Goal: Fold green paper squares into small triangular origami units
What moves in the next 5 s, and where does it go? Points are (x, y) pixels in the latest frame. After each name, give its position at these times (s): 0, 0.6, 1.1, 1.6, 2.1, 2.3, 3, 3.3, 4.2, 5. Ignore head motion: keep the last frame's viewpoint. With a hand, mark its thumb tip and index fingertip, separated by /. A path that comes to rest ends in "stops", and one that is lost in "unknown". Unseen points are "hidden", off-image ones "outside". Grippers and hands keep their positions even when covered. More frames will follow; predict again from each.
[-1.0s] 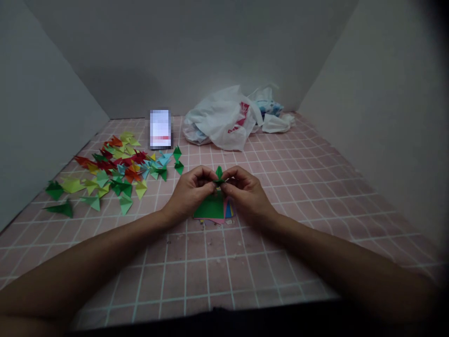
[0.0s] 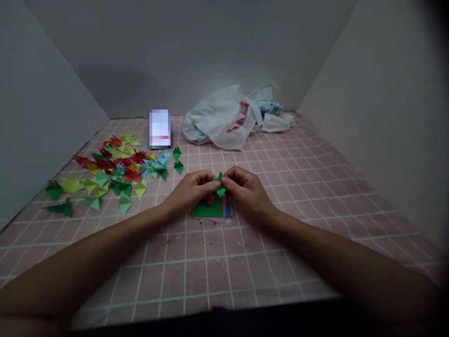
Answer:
folded green origami piece: (221, 184) (219, 182) (223, 181) (223, 179) (218, 178) (219, 178) (222, 183) (220, 185) (216, 177) (214, 181)
left hand: (225, 184)/(218, 188) (226, 187)/(222, 192) (223, 187)/(218, 187) (224, 184)/(218, 187) (223, 178)/(215, 186) (222, 179)/(215, 187) (226, 186)/(217, 191) (227, 190)/(215, 194) (218, 177)/(210, 184) (214, 171)/(213, 176)
right hand: (218, 179)/(225, 186) (220, 179)/(227, 186) (226, 172)/(231, 181) (226, 172)/(230, 179) (220, 177)/(223, 180) (219, 178)/(226, 182) (218, 178)/(225, 188) (221, 177)/(226, 190) (217, 179)/(226, 184) (216, 184)/(223, 187)

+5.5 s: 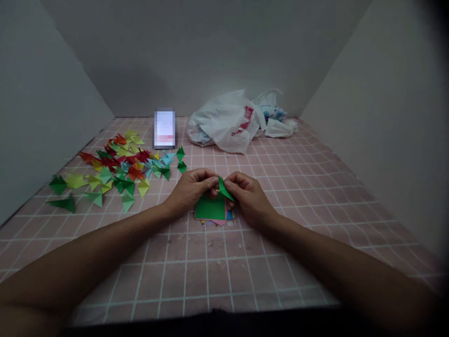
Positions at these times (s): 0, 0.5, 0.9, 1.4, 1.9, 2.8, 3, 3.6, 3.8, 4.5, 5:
folded green origami piece: (224, 189) (224, 189) (225, 190) (225, 191) (226, 192) (224, 192) (223, 195) (219, 192) (220, 189) (218, 182) (218, 181)

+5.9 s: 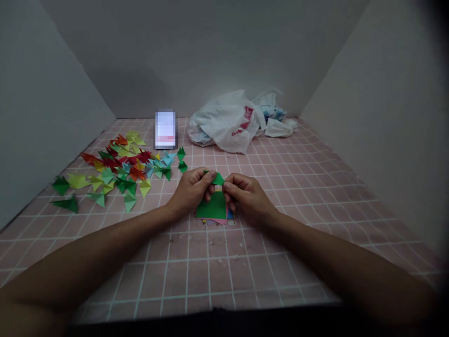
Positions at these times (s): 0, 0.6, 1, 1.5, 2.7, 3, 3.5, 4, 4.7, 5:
left hand: (220, 173)/(213, 187) (221, 180)/(220, 180) (226, 182)/(222, 188) (226, 186)/(218, 177) (223, 183)/(220, 182) (223, 184)/(218, 177) (222, 184)/(216, 177) (222, 184)/(217, 178) stops
right hand: (220, 183)/(227, 193) (227, 177)/(230, 189) (221, 182)/(230, 189) (223, 184)/(229, 176) (221, 184)/(229, 189) (222, 184)/(228, 178) (223, 184)/(228, 174) (223, 184)/(229, 174) (223, 183)/(228, 179) (224, 181)/(225, 181)

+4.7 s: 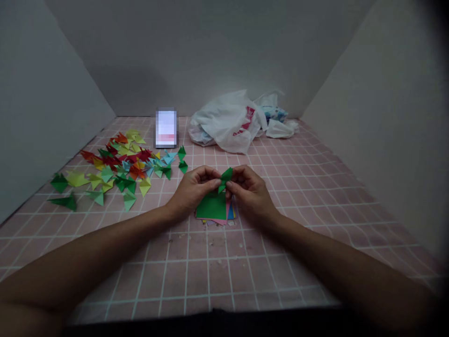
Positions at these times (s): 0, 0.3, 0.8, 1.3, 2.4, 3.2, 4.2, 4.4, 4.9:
left hand: (223, 182)/(219, 179) (225, 182)/(220, 180) (223, 178)/(215, 173) (222, 180)/(218, 176) (224, 181)/(222, 185) (225, 182)/(220, 187) (219, 185)/(216, 189) (218, 182)/(215, 187) (222, 186)/(220, 179)
right hand: (224, 183)/(229, 179) (225, 182)/(227, 181) (226, 181)/(226, 185) (227, 181)/(227, 185) (227, 184)/(223, 169) (228, 183)/(221, 170) (221, 187)/(227, 179) (222, 186)/(225, 183) (227, 185)/(229, 187)

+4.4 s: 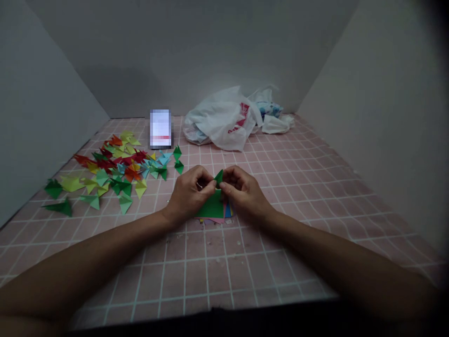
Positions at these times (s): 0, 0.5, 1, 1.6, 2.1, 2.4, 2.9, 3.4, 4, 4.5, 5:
left hand: (213, 181)/(210, 186) (218, 184)/(215, 178) (214, 184)/(219, 185) (213, 185)/(214, 191) (214, 186)/(215, 190) (216, 187)/(226, 180) (221, 186)/(218, 181) (219, 181)/(219, 179) (221, 177)/(217, 185) (222, 181)/(216, 184) (219, 186)/(216, 184)
right hand: (217, 184)/(221, 181) (223, 183)/(225, 185) (228, 185)/(226, 192) (227, 187)/(227, 188) (227, 186)/(221, 188) (228, 187)/(221, 190) (220, 182)/(224, 185) (221, 179)/(226, 182) (220, 180)/(224, 184) (219, 182)/(222, 185) (219, 184)/(223, 186)

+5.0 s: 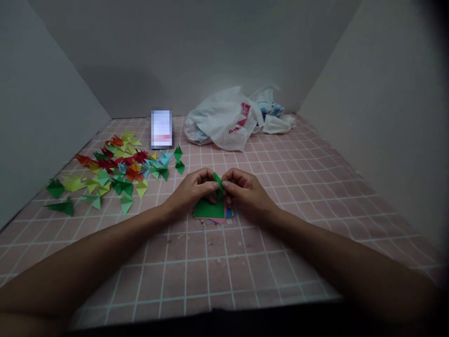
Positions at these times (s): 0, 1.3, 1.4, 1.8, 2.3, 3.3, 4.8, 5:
left hand: (220, 186)/(217, 184) (221, 186)/(218, 184) (220, 185)/(218, 184) (219, 185)/(218, 184) (223, 185)/(217, 189) (223, 184)/(221, 183) (216, 183)/(218, 171) (218, 183)/(220, 174)

